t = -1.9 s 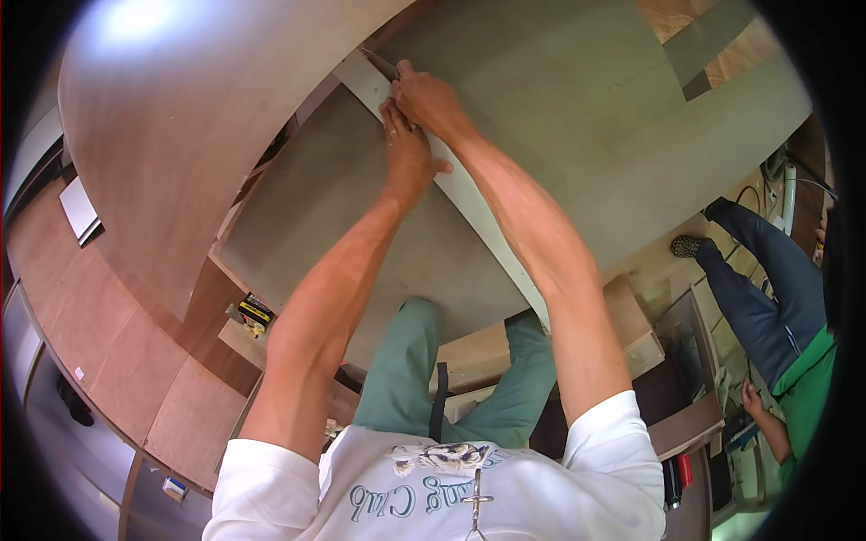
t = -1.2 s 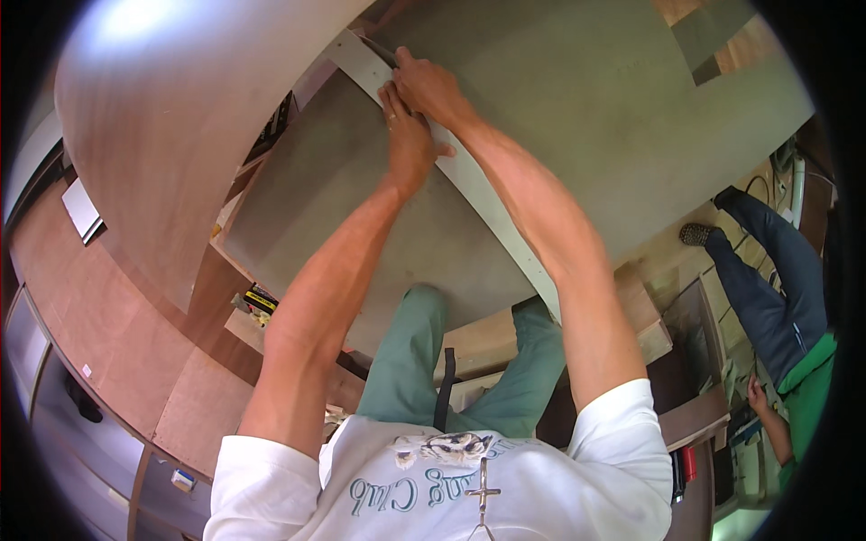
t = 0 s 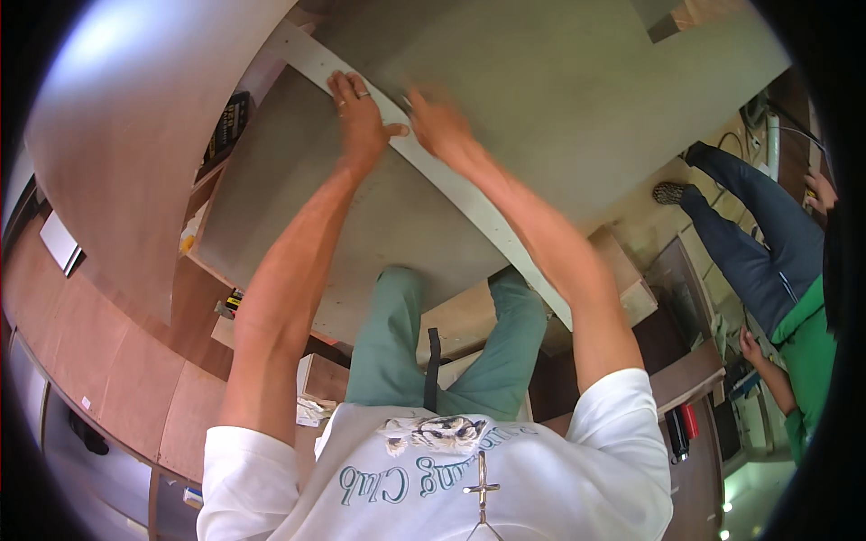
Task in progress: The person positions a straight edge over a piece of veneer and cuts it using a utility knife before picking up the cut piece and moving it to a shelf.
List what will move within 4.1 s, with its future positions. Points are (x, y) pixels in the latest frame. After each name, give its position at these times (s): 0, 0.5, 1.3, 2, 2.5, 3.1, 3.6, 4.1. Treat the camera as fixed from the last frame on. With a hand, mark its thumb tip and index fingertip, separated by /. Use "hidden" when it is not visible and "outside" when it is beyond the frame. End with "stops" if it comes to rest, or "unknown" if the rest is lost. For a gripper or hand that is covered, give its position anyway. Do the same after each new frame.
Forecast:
long white straight edge: (415, 149) (417, 146) (428, 157) (430, 157) (432, 163) (429, 169) (459, 189) (455, 188)
utility knife: (405, 101) (422, 114) (471, 174) (467, 167) (487, 193) (491, 214) (494, 205) (498, 211)
left hand: (406, 129)/(353, 74) (407, 129)/(356, 77) (405, 127)/(359, 73) (402, 125)/(356, 74) (400, 123)/(354, 71) (386, 121)/(342, 70) (472, 208)/(440, 155) (471, 209)/(440, 157)
right hand: (420, 118)/(417, 105) (431, 132)/(438, 126) (479, 189)/(485, 184) (473, 183)/(479, 177) (492, 207)/(496, 201) (489, 223)/(497, 217) (493, 218)/(501, 208) (501, 225)/(504, 220)

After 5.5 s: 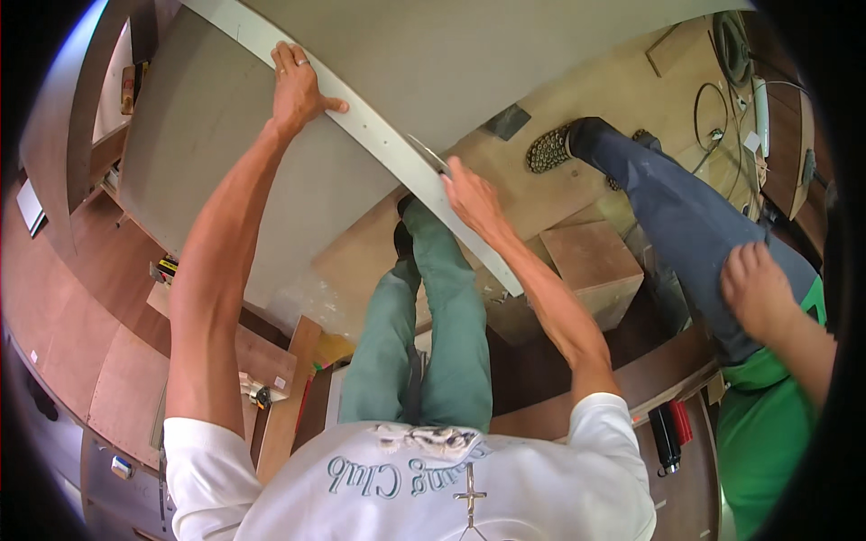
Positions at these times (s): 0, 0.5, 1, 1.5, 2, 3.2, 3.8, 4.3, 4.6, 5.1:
long white straight edge: (329, 91) (327, 91) (290, 60) (306, 61) (313, 72) (317, 77) (317, 77) (309, 67) stops
utility knife: (438, 162) (477, 160) (440, 153) (429, 150) (442, 151) (445, 172) (429, 156) (391, 100) (412, 140) (454, 180)
left hand: (342, 102)/(298, 51) (345, 107)/(301, 55) (349, 113)/(294, 51) (339, 104)/(289, 40) stops
right hand: (447, 178)/(454, 170) (467, 173)/(477, 172) (424, 169)/(441, 148) (416, 160)/(430, 145) (435, 161)/(449, 154) (448, 184)/(457, 178) (432, 166)/(441, 162) (390, 108)/(406, 109) (413, 148)/(426, 144) (452, 186)/(461, 186)

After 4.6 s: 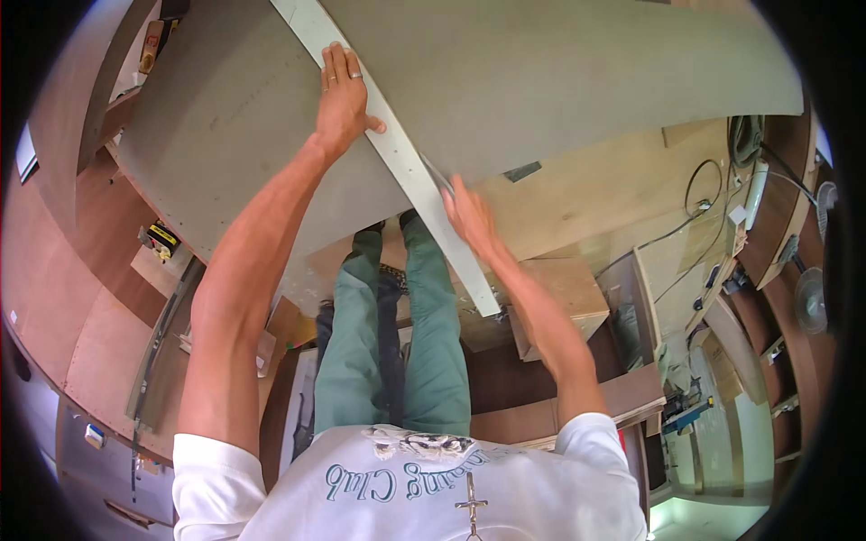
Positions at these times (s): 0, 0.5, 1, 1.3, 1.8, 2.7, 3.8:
long white straight edge: (369, 100) (371, 101) (378, 106) (376, 109) (342, 70) (372, 124) (372, 124)
utility knife: (444, 184) (469, 224) (459, 211) (462, 209) (498, 244) (508, 349) (688, 245)
left hand: (382, 120)/(347, 49) (381, 121)/(349, 52) (379, 121)/(350, 50) (380, 116)/(348, 45) (379, 125)/(346, 51) (342, 215)/(326, 184) (410, 362)/(397, 355)
right hand: (444, 194)/(454, 190) (467, 229)/(474, 229) (461, 222)/(468, 218) (461, 220)/(470, 221) (493, 247)/(500, 243) (498, 358)/(507, 358) (680, 237)/(679, 244)

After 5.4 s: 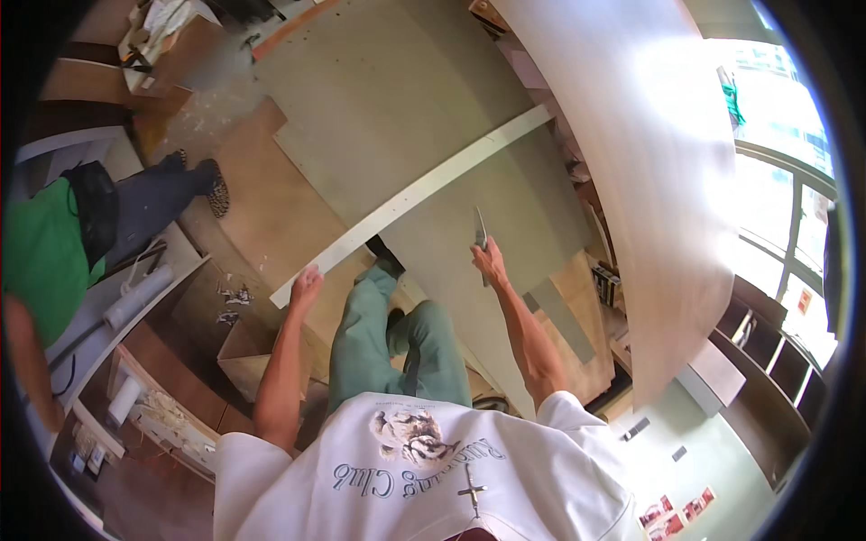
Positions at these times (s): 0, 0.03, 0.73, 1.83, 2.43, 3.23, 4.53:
long white straight edge: (422, 188) (417, 189) (428, 187) (444, 206) (437, 217) (428, 207) (424, 187)
utility knife: (482, 239) (477, 237) (503, 227) (494, 222) stops
left hand: (320, 278)/(316, 270) (319, 267)/(316, 259) (392, 228)/(383, 207) (393, 241)/(388, 219) (396, 243)/(389, 222) (372, 235)/(365, 239) (367, 263)/(352, 244)
right hand: (473, 248)/(478, 248) (471, 243)/(477, 244) (505, 235)/(515, 223) (496, 146)/(529, 154) (496, 145)/(523, 151) (499, 140)/(529, 146) (510, 163)/(527, 150)

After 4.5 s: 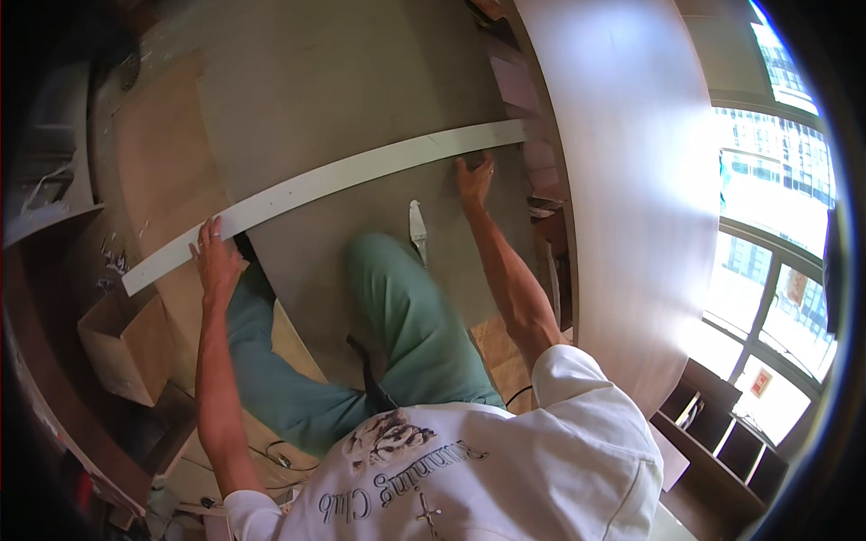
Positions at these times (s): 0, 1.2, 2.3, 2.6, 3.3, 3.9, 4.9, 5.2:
long white straight edge: (338, 174) (331, 185) (331, 178) (348, 173) (341, 174) (311, 171) (287, 196) (290, 194)
grey veneer piece: (332, 74) (332, 74) (332, 74) (332, 74) (332, 74) (332, 74) (279, 30) (280, 22)
left hand: (232, 253)/(218, 219) (235, 250)/(229, 221) (232, 249)/(227, 217) (231, 246)/(227, 216) (230, 248)/(226, 216) (348, 189)/(352, 170) (247, 137)/(243, 121) (267, 108)/(260, 94)
right hand: (458, 162)/(485, 152) (480, 160)/(471, 130) (475, 157)/(468, 128) (481, 158)/(479, 126) (479, 155)/(476, 125) (485, 160)/(482, 127) (408, 175)/(436, 137) (405, 175)/(428, 136)

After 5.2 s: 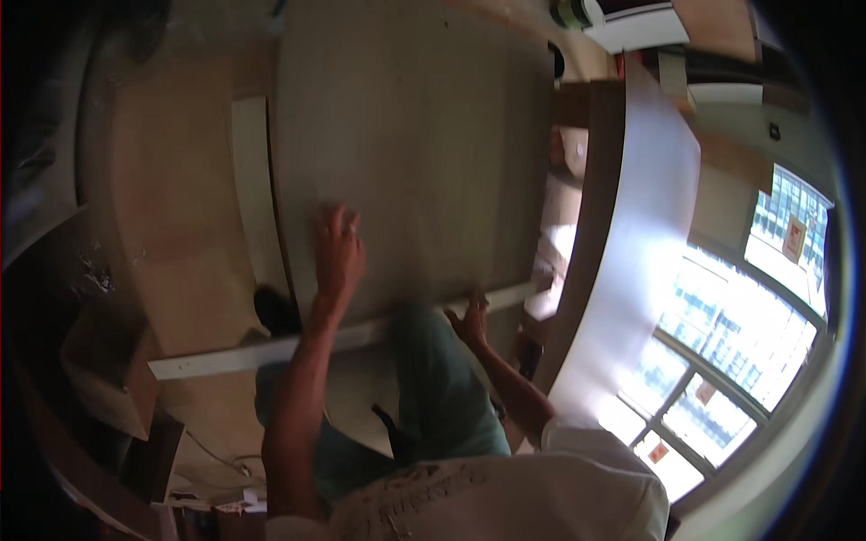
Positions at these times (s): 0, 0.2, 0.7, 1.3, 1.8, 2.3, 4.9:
grey veneer piece: (413, 156) (431, 147) (413, 159) (429, 164) (430, 163) (424, 174) (397, 218)
left hand: (359, 238)/(353, 215) (380, 253)/(373, 226) (380, 340)/(369, 332) (364, 336)/(362, 331) (364, 333)/(365, 330) (331, 306)/(314, 301) (268, 287)/(261, 281)
right hand: (447, 310)/(476, 284) (471, 215)/(487, 194) (465, 29)/(455, 2) (531, 13)/outside (529, 5)/outside outside unknown

